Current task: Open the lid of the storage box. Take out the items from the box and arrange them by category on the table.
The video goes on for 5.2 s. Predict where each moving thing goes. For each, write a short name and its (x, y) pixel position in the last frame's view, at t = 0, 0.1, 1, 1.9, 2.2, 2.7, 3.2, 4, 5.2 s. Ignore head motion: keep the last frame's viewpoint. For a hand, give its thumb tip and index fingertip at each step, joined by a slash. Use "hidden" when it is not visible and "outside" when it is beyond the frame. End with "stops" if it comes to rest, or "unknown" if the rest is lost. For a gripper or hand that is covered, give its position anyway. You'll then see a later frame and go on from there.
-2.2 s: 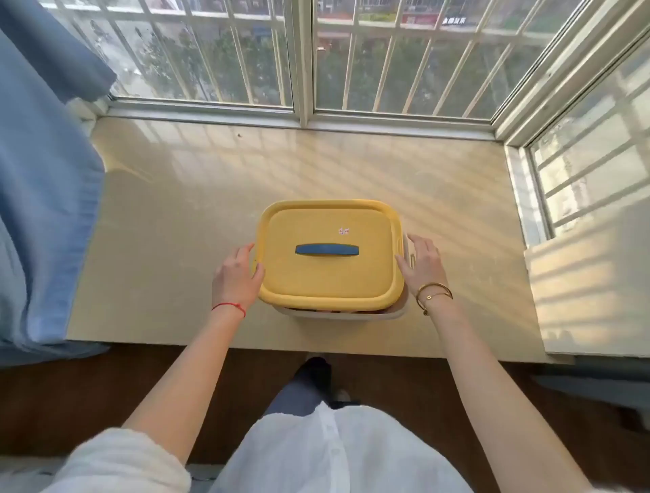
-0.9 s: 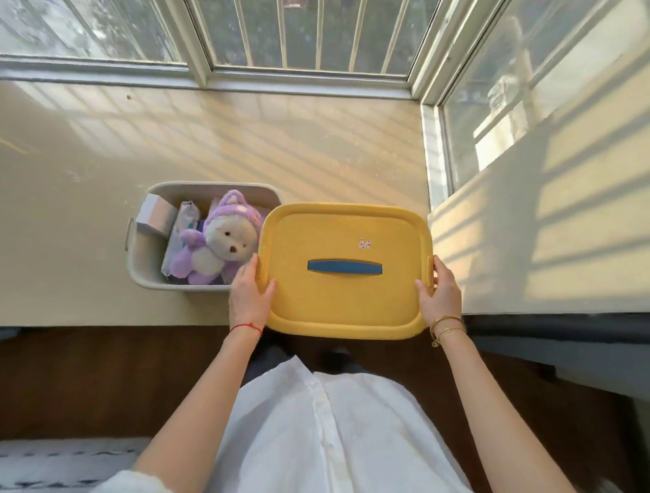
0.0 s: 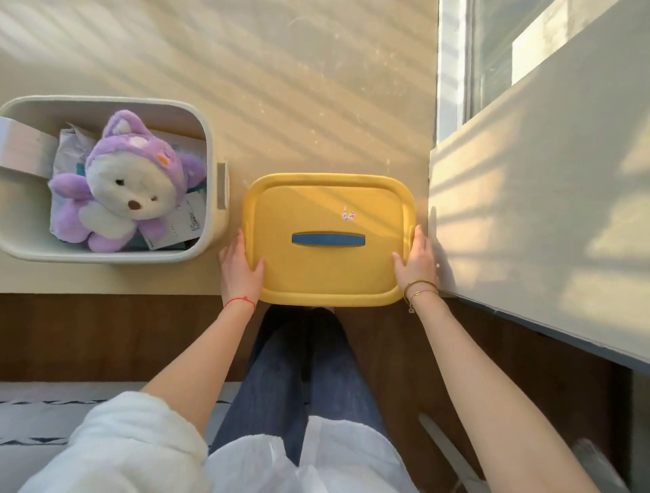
purple plush bear: (124, 188) (124, 188) (124, 188) (124, 188) (131, 184) (10, 146) outside outside outside
white and blue carton: (181, 222) (181, 222) (181, 222) (181, 222) (181, 222) (166, 218) (161, 206) outside outside
left hand: (263, 257)/(236, 231) (260, 260)/(234, 234) (148, 329)/(137, 300) (28, 201)/(25, 155) (91, 213)/(85, 164) outside outside outside outside
right hand: (395, 251)/(421, 227) (389, 255)/(414, 231) (338, 304)/(348, 273) (103, 203)/(120, 174) (131, 195)/(147, 169) (146, 193)/(154, 162) (140, 205)/(150, 187) outside outside

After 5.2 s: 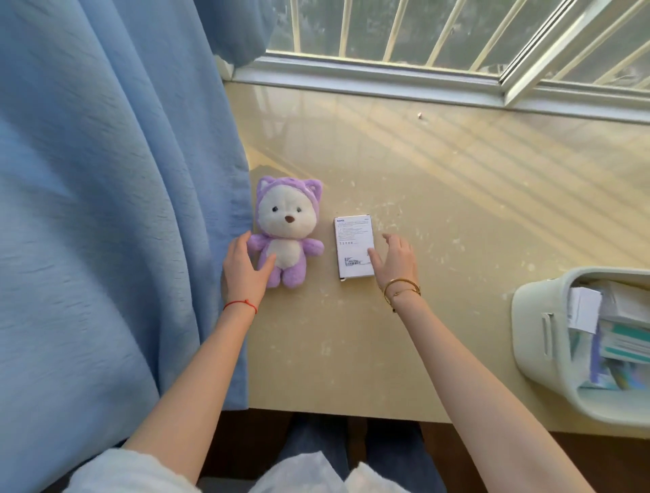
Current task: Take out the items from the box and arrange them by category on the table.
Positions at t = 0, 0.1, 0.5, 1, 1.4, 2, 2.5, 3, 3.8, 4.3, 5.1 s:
teal and white wet wipes pack: (581, 354) (581, 354) (581, 354) (581, 354) (581, 354) (573, 323) (641, 358) (438, 374) (281, 341) (274, 343) (261, 341)
long white carton: (625, 302) (625, 302) (625, 302) (625, 302) (625, 302) (618, 305) outside (594, 350) (357, 339) (363, 340) (365, 338)
left hand: (275, 256)/(253, 236) (274, 261)/(260, 241) (385, 319)/(380, 299) (633, 384)/(623, 359) (649, 371)/(627, 342) (594, 351)/(569, 325) outside (464, 418)/(442, 392) (268, 360)/(267, 350) (256, 362)/(244, 339) (513, 394)/(507, 364)
right hand: (372, 249)/(384, 237) (386, 261)/(397, 244) (559, 351)/(567, 324) outside outside (640, 326)/(637, 298) outside (617, 364)/(619, 339) (358, 345)/(371, 337) (364, 350)/(379, 338) outside

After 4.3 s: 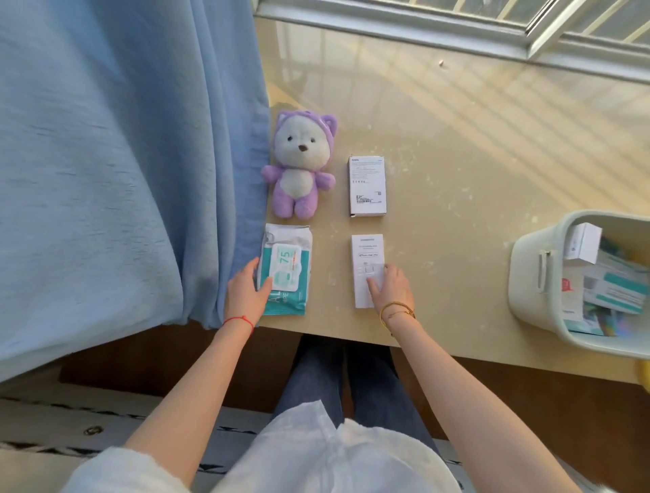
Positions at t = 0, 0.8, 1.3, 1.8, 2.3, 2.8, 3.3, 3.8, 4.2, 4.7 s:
white and blue carton with red stamp: (573, 293) (573, 293) (573, 293) (566, 290) (593, 294) outside (525, 333) (363, 234) (368, 186) (360, 188)
teal and white wet wipes pack: (615, 287) (615, 287) (615, 287) (601, 283) (611, 288) outside outside (482, 266) (440, 228) (408, 219)
left hand: (271, 275)/(261, 256) (504, 292)/(502, 266) (638, 304)/(622, 284) (573, 294)/(541, 279) (600, 300)/(573, 290) outside/(627, 300) (541, 351)/(504, 330) (363, 240)/(349, 233) (364, 188)/(356, 188) (342, 197)/(335, 184)
right hand: (370, 277)/(384, 270) outside outside (611, 287)/(614, 254) (615, 290)/(623, 270) outside outside (495, 250)/(507, 253) (447, 211)/(461, 216) (412, 202)/(426, 204)

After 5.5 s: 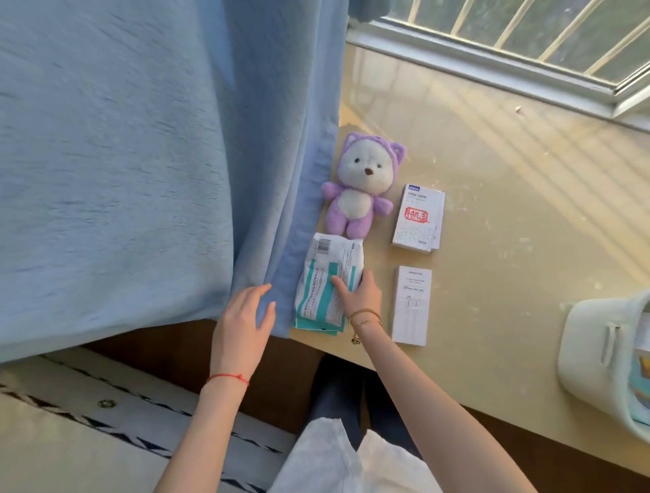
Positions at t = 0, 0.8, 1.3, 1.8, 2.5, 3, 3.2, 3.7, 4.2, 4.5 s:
long white carton: outside outside outside outside outside outside outside (477, 335) (418, 311) (412, 308)
blue pterosaur booklet: (641, 376) (641, 376) (641, 376) (641, 376) outside outside outside (602, 304) (494, 242) (486, 239)
left hand: (272, 307)/(269, 290) (421, 358)/(425, 332) outside outside outside outside outside (483, 292)/(458, 280) (416, 275)/(402, 271) (414, 275)/(400, 269)
right hand: (333, 277)/(350, 277) (593, 417)/(612, 389) outside outside outside outside outside (631, 294)/(635, 291) (516, 239)/(520, 238) (506, 236)/(514, 234)

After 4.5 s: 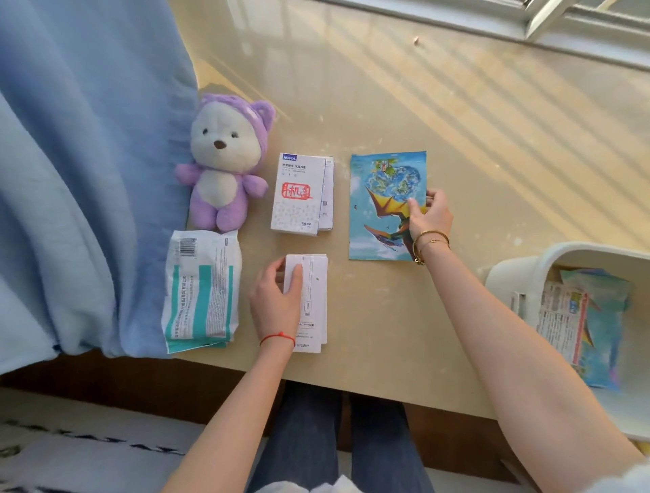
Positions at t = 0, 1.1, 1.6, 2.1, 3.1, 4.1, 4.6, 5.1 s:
blue pterosaur booklet: (387, 205) (399, 211) (399, 211) (399, 211) (399, 211) hidden hidden hidden
orange packet with white printed back: (562, 322) (562, 322) (562, 322) (561, 326) (577, 356) (368, 319) stops
blue pterosaur booklet: (601, 333) (601, 333) (601, 333) (590, 337) outside (388, 207) (373, 205) (373, 205)
left hand: (295, 265)/(284, 258) (564, 380)/(559, 344) (633, 342)/(609, 311) (559, 333)/(536, 303) (589, 378)/(562, 344) (360, 327)/(352, 307) (378, 329)/(370, 301) (606, 366)/(601, 337)
right hand: (411, 198)/(422, 194) outside outside (584, 332)/(620, 312) outside (421, 199)/(431, 189) (491, 263)/(502, 241) outside

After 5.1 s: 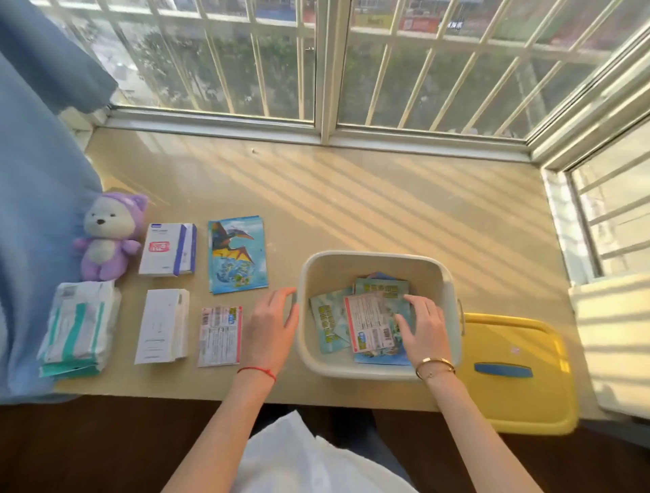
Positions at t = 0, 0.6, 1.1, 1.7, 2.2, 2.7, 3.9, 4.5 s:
orange packet with white printed back: (370, 322) (370, 322) (363, 320) (336, 295) (208, 324) (213, 335) (223, 339) (223, 339)
blue island picture booklet: (389, 310) (389, 310) (385, 313) (403, 298) (275, 262) (233, 253) (239, 254) (239, 254)
left hand: (295, 306)/(293, 290) (365, 318)/(347, 305) (357, 320)/(343, 306) (321, 298)/(314, 288) (185, 313)/(182, 303) (198, 322)/(198, 314) (285, 304)/(283, 288) (366, 314)/(349, 303)
right hand: (398, 316)/(404, 298) (398, 312)/(409, 301) (400, 310)/(405, 306) (425, 288)/(428, 283) (297, 249)/(300, 245) (248, 244)/(256, 240) (379, 311)/(387, 296) (399, 312)/(409, 305)

